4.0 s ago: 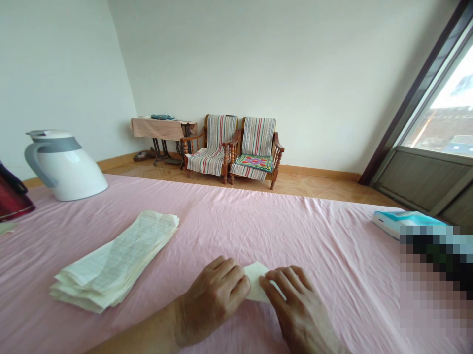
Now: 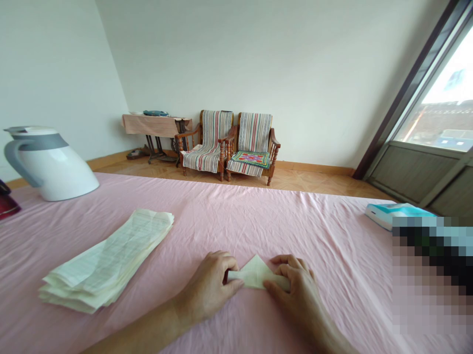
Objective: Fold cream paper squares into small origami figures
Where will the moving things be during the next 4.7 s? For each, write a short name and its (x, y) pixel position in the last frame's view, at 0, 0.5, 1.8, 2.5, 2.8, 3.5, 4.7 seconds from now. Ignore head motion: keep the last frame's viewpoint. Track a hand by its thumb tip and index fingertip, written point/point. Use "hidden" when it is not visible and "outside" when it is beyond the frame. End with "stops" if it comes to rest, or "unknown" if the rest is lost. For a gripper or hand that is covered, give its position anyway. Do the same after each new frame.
left hand: (238, 281)/(234, 285) (238, 280)/(232, 283) (251, 295)/(262, 289) (251, 294)/(261, 288) (251, 295)/(261, 287) (226, 287)/(232, 305) (227, 285)/(225, 305)
right hand: (272, 280)/(271, 284) (272, 278)/(272, 283) (278, 276)/(280, 283) (280, 300)/(267, 287) (266, 306)/(260, 288) (292, 294)/(284, 302) (287, 294)/(277, 290)

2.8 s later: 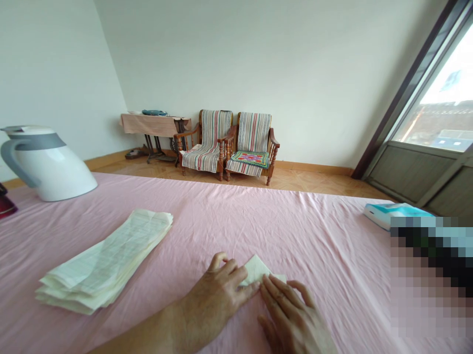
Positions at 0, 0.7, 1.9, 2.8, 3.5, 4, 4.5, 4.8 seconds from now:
folded cream origami paper: (256, 271) (256, 275) (255, 276) (256, 266) (265, 274) stops
left hand: (250, 296)/(260, 287) (225, 288)/(231, 306) (226, 285)/(224, 305) (243, 281)/(248, 284) (263, 311)/(266, 289) (257, 310)/(274, 283) (257, 310)/(275, 281) (257, 310)/(272, 285)
right hand: (266, 307)/(259, 288) (291, 294)/(283, 302) (286, 295)/(276, 291) (275, 279)/(266, 261) (279, 283)/(282, 267) (284, 284)/(280, 274) (280, 294)/(273, 270) (272, 301)/(269, 268)

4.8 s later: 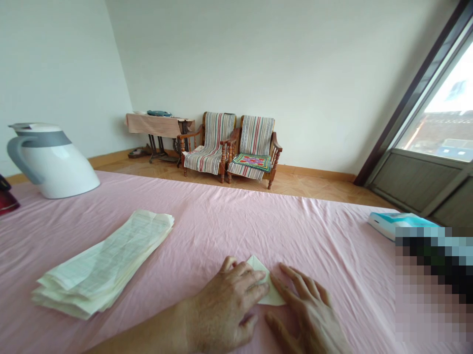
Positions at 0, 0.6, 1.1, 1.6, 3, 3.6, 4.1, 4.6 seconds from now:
folded cream origami paper: (268, 283) (254, 282) (253, 284) (254, 284) (255, 284) (254, 276) (254, 274) (257, 273)
left hand: (258, 321)/(274, 295) (228, 267)/(225, 274) (226, 293)/(231, 285) (229, 293)/(238, 297) (238, 324)/(241, 292) (229, 279)/(234, 282) (228, 279)/(238, 266) (242, 292)/(262, 284)
right hand: (273, 310)/(271, 276) (278, 308)/(272, 290) (279, 307)/(271, 289) (278, 310)/(272, 289) (275, 307)/(275, 286) (283, 280)/(283, 293) (281, 276)/(283, 288) (281, 272)/(282, 281)

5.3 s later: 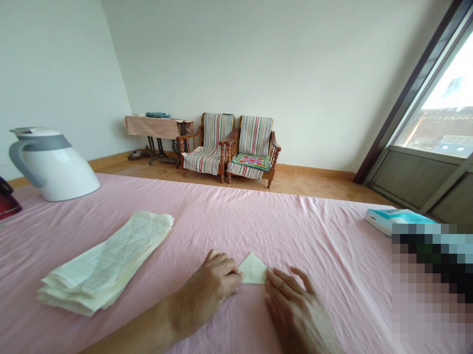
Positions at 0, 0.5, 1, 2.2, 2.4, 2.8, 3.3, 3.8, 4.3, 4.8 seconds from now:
folded cream origami paper: (253, 270) (253, 270) (252, 266) (260, 291) stops
left hand: (241, 289)/(244, 291) (236, 291)/(240, 297) (231, 267)/(243, 273) (250, 301)/(261, 298) (252, 305)/(263, 300) (250, 302)/(264, 294) (250, 303)/(266, 293) (251, 305)/(266, 292) (253, 302)/(266, 293) (249, 304)/(264, 294)
right hand: (272, 290)/(259, 287) (273, 290)/(264, 278) (279, 280)/(267, 278) (276, 282)/(271, 282) (290, 294)/(273, 278) (284, 284)/(280, 288) (279, 281)/(280, 290) (280, 278)/(278, 284) (289, 298)/(270, 292) (289, 304)/(268, 283)

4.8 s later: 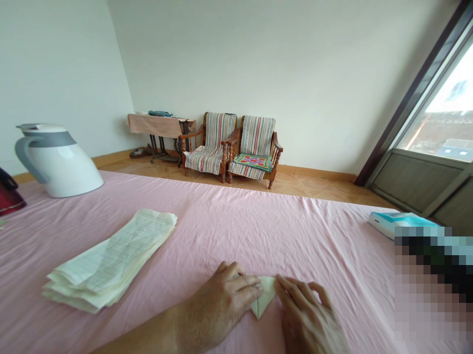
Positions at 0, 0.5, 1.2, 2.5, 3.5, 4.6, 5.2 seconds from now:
folded cream origami paper: (264, 294) (256, 291) (256, 292) (256, 291) (257, 292) (257, 279) (253, 277)
left hand: (254, 305)/(269, 295) (234, 298)/(247, 283) (230, 280)/(237, 290) (232, 289)/(239, 297) (234, 278)/(234, 278) (234, 271)/(242, 280) (237, 266)/(231, 280)
right hand: (294, 306)/(272, 284) (287, 305)/(268, 292) (285, 304)/(269, 298) (287, 304)/(268, 292) (286, 289)/(273, 275) (281, 285)/(275, 288) (285, 285)/(273, 288)

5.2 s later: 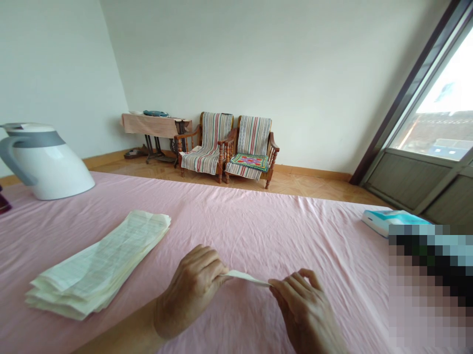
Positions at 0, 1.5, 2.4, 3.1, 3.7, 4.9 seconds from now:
folded cream origami paper: (247, 278) (245, 255) (252, 258) (255, 275) stops
left hand: (230, 267)/(224, 282) (253, 264)/(251, 249) (253, 266)/(250, 241) (243, 275)/(255, 249) (235, 277)/(252, 269) (252, 293)/(260, 291)
right hand: (279, 286)/(267, 289) (254, 276)/(252, 270) (257, 271)/(253, 285) (261, 269)/(259, 272) (270, 275)/(258, 272) (269, 288)/(255, 288)

